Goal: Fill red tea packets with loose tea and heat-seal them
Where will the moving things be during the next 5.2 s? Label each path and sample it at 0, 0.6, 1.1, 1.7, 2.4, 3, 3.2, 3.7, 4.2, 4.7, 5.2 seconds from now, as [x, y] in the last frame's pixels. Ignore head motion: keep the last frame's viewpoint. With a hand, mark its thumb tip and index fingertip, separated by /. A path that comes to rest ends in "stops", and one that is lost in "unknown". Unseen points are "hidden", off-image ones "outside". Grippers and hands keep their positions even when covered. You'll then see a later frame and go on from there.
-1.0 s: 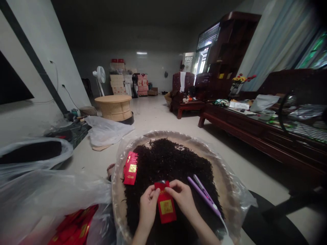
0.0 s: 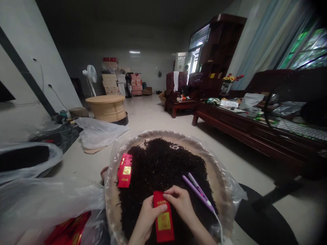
red tea packet with gold label: [163, 217] [160, 212] [161, 217] [160, 214] [160, 215] [160, 216] [161, 218] [159, 215] [159, 222] [159, 211] [158, 213]
purple handheld heat sealer: [199, 192] [195, 185] [168, 196] [167, 193] [166, 195] [167, 193] [167, 195] [181, 191] [188, 195] [183, 192] [181, 193]
left hand: [168, 205]/[166, 198] [166, 204]/[165, 199] [169, 207]/[167, 199] [161, 196]/[166, 197] [159, 194]/[163, 190] [148, 189]/[166, 194] [147, 189]/[166, 196] [147, 189]/[164, 195] [155, 193]/[159, 201] [160, 200]/[163, 198] [157, 197]/[160, 202]
right hand: [164, 192]/[164, 194] [190, 187]/[191, 180] [168, 201]/[164, 196] [167, 200]/[163, 194] [165, 198]/[163, 199] [166, 197]/[164, 197] [165, 198]/[163, 199] [173, 191]/[171, 182] [163, 195]/[163, 203] [176, 195]/[177, 183] [179, 197]/[177, 182]

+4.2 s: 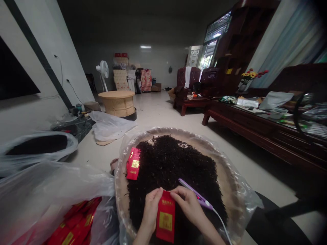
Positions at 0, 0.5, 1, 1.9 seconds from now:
red tea packet with gold label: [166, 216] [166, 205] [165, 207] [165, 213]
purple handheld heat sealer: [197, 195] [190, 191] [189, 192] [174, 194]
left hand: [163, 188]/[166, 196] [168, 196]/[170, 194] [164, 192]/[167, 197] [165, 187]/[167, 186]
right hand: [171, 191]/[170, 198] [183, 192]/[184, 181] [186, 195]/[185, 180] [174, 196]/[169, 190]

